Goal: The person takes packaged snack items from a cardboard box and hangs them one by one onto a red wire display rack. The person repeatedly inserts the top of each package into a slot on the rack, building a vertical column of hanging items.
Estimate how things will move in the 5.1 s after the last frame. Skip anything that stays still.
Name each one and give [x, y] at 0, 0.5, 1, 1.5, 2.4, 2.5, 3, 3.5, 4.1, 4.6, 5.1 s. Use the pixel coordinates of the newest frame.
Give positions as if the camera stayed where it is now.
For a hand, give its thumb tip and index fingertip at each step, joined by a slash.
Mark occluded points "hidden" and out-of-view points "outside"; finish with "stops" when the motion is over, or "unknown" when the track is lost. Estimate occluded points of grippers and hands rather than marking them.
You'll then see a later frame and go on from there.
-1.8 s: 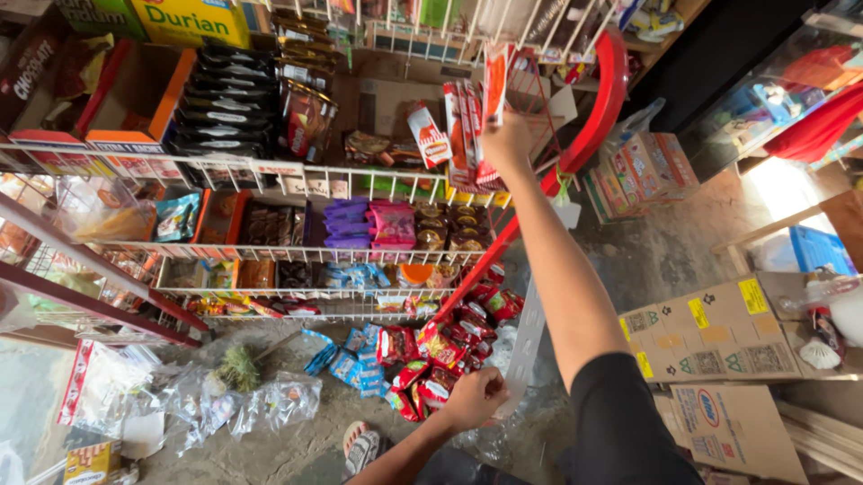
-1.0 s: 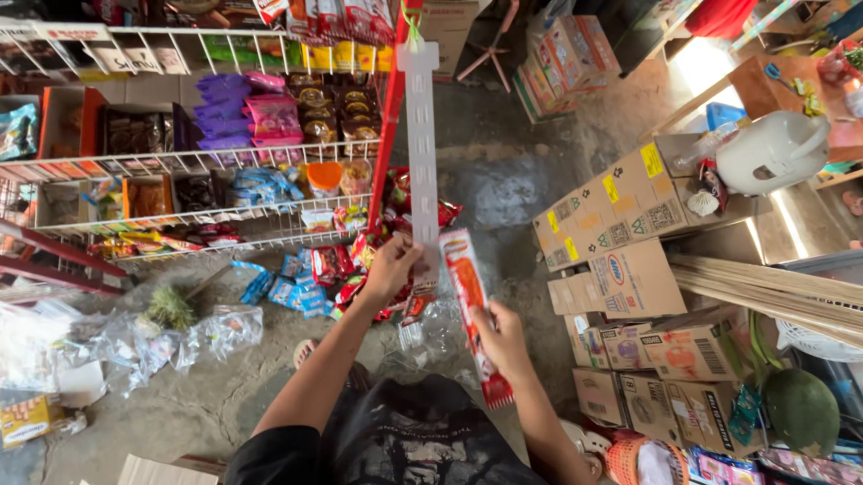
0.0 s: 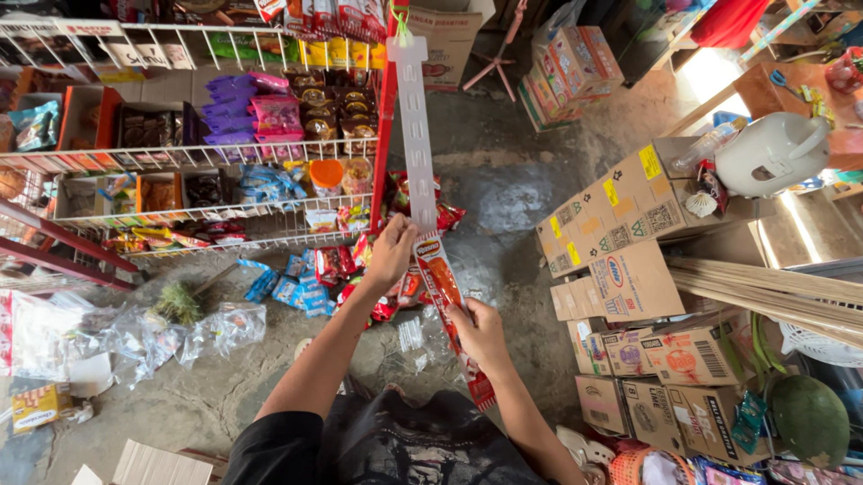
translucent plastic hanging strip: [417, 152] [415, 153] [416, 152] [411, 155] [410, 177] [411, 179] [426, 165] [422, 146] [417, 142] [415, 139] [417, 151]
long red and white snack packet: [450, 313] [449, 318] [428, 315] [401, 294] [368, 275] [369, 278] [389, 281] [411, 284] [403, 276] [403, 280] hidden
long red and white snack packet: hidden hidden hidden hidden outside outside [450, 200] [447, 298] [446, 301] [433, 303] [393, 282]
left hand: [413, 226]/[413, 235] [420, 236]/[411, 239] [427, 243]/[415, 240] [403, 230]/[402, 236] [391, 236]/[386, 235] [393, 233]/[389, 234] [410, 239]/[414, 244] [419, 212]/[424, 232] [421, 217]/[419, 224] [420, 217]/[415, 226] [414, 244]/[404, 226]
right hand: [448, 306]/[446, 317] [446, 310]/[443, 317] [426, 317]/[425, 319] [429, 306]/[435, 296] [370, 1]/[381, 3] outside [445, 234]/[440, 233] [454, 314]/[451, 331] [453, 311]/[454, 331] [435, 317]/[439, 333] [456, 181]/[457, 177]

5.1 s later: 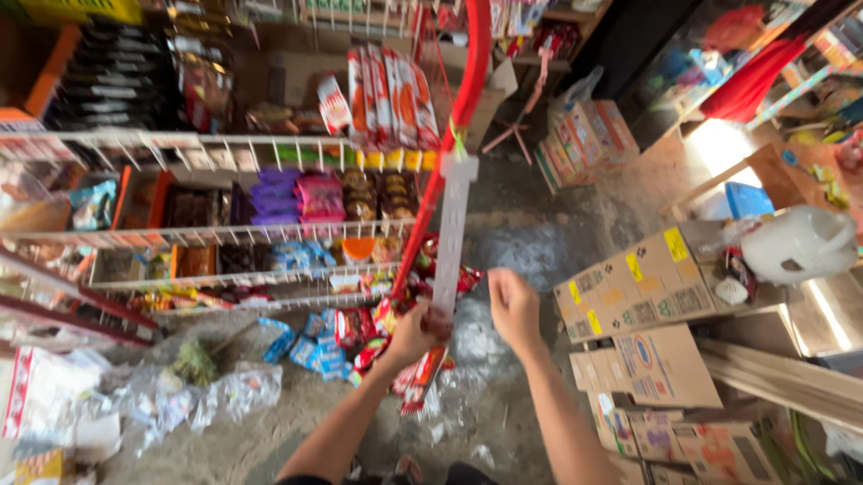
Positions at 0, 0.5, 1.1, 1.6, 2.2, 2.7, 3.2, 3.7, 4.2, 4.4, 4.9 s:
translucent plastic hanging strip: [450, 242] [445, 263] [449, 284] [458, 243] [459, 238] [461, 238] [463, 242] [457, 240] stops
long red and white snack packet: hidden [416, 97] [434, 120] [485, 362] [477, 363] [471, 368] [471, 370] [462, 364] [455, 366] [453, 369] [420, 355]
left hand: [445, 334]/[436, 316] [427, 327]/[418, 323] [436, 324]/[440, 326] [441, 308]/[449, 318] [452, 294]/[457, 307] [459, 299]/[460, 309] [468, 305]/[466, 313] [458, 303]/[458, 310] [454, 299]/[453, 314] [456, 302]/[451, 314] [441, 299]/[438, 301]
right hand: [492, 281]/[493, 277] [418, 117]/[426, 114] [436, 206]/[457, 174] [488, 417]/[503, 396] [487, 423]/[500, 400] [475, 420]/[487, 397] [473, 416]/[485, 394] [465, 413]/[475, 393] [458, 415]/[465, 395] [448, 420]/[462, 399] [468, 309]/[477, 291]

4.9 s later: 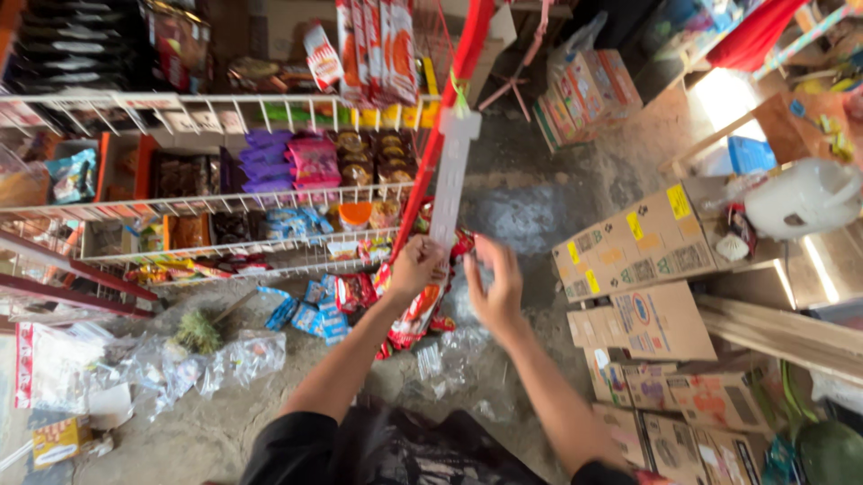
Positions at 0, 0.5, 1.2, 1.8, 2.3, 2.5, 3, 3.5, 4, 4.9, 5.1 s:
translucent plastic hanging strip: [450, 186] [443, 206] [444, 199] [458, 185] [459, 177] [459, 177] [440, 164] [452, 191] [446, 192] [453, 165] [454, 157]
long red and white snack packet: hidden [400, 42] [444, 158] [483, 275] [458, 260] [457, 261] [426, 294] hidden hidden hidden hidden
long red and white snack packet: hidden hidden hidden hidden hidden hidden hidden hidden [402, 35] [464, 256] [452, 252]
left hand: [440, 251]/[438, 254] [434, 255]/[430, 251] [438, 255]/[432, 239] [440, 226]/[448, 240] [450, 227]/[452, 232] [451, 228]/[452, 230] [435, 207]/[432, 213] [441, 209]/[438, 211] [434, 212]/[429, 214] [439, 195]/[442, 198] [440, 192]/[452, 197]
right hand: [468, 258]/[477, 240] [391, 59]/[407, 64] [511, 167]/[508, 156] [493, 243]/[495, 236] [470, 233]/[467, 221] [466, 234]/[465, 223] [431, 266]/[442, 249] [419, 88]/[421, 85] [409, 63]/[425, 66] [467, 227]/[479, 207] [458, 222]/[462, 200]

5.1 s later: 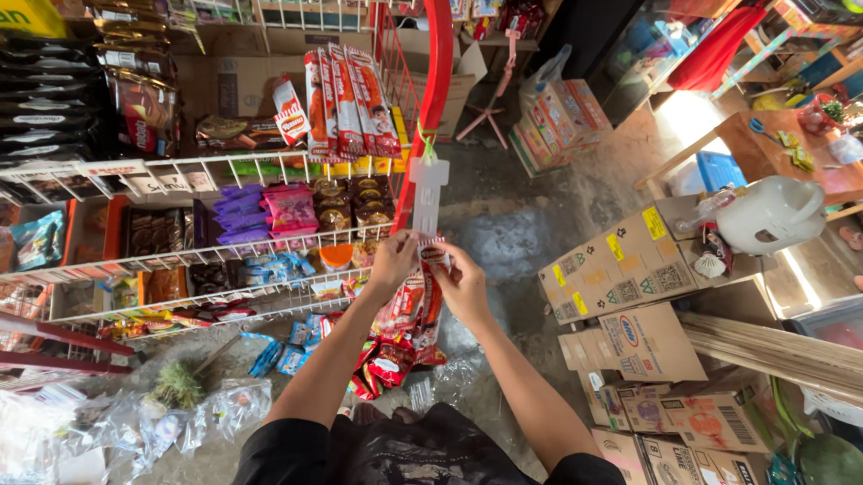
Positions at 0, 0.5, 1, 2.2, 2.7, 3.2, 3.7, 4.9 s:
long red and white snack packet: [430, 296] [429, 317] [408, 300] hidden hidden hidden hidden hidden
long red and white snack packet: hidden hidden hidden [434, 233] [459, 308] [455, 320] [449, 331] [413, 312]
left hand: [416, 237]/[428, 240] [422, 244]/[429, 237] [422, 251]/[423, 244] [424, 260]/[417, 242] [420, 229]/[429, 233] [423, 233]/[432, 241] [428, 246]/[429, 243] [422, 275]/[416, 259]
right hand: [434, 267]/[436, 245] [431, 268]/[431, 242] [438, 262]/[439, 229] [440, 248]/[449, 200] [454, 291]/[462, 257] [451, 300]/[457, 268] [442, 306]/[446, 276] [452, 236]/[459, 218]

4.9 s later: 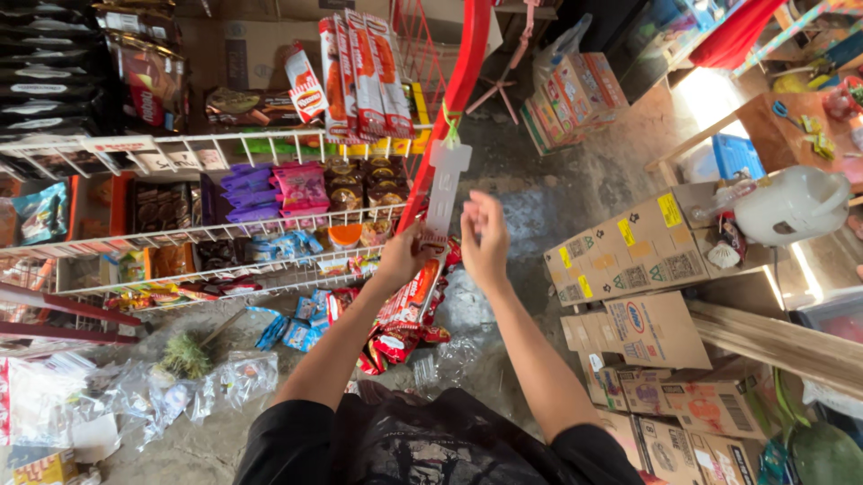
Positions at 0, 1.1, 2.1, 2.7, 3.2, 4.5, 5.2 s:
translucent plastic hanging strip: [444, 193] [434, 212] [439, 179] [443, 180] [441, 184] [443, 186] [446, 163]
long red and white snack packet: hidden [389, 73] [448, 301] [446, 309] [414, 284] [425, 276] hidden
long red and white snack packet: hidden hidden hidden hidden hidden [498, 237] [456, 272]
left hand: [431, 253]/[426, 237] [425, 245]/[415, 235] [430, 212]/[434, 212] [435, 224]/[434, 218] [433, 242]/[432, 228] [436, 227]/[433, 223] [435, 188]/[439, 202]
right hand: [466, 215]/[474, 197] [407, 137]/[417, 103] [450, 305]/[443, 311] [447, 308]/[436, 313] [463, 249]/[462, 235] [499, 272]/[492, 263] [463, 300]/[458, 293]

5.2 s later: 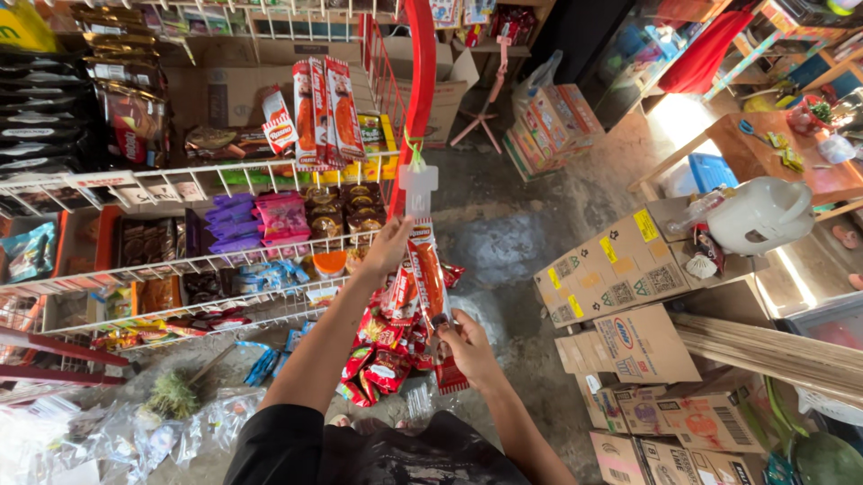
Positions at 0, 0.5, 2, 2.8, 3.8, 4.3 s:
long red and white snack packet: [433, 299] [431, 303] [397, 292] hidden hidden hidden
long red and white snack packet: hidden hidden [452, 91] [411, 265] [397, 247] [390, 244]
left hand: [409, 219]/[415, 233] [413, 222]/[417, 230] [412, 245]/[406, 236] [404, 222]/[411, 231] [397, 217]/[397, 210] [336, 277]/[340, 264]
right hand: [441, 327]/[436, 320] [436, 330]/[431, 324] [518, 100]/[514, 69] [423, 238]/[419, 221] [431, 246]/[439, 226] [433, 206]/[433, 215]

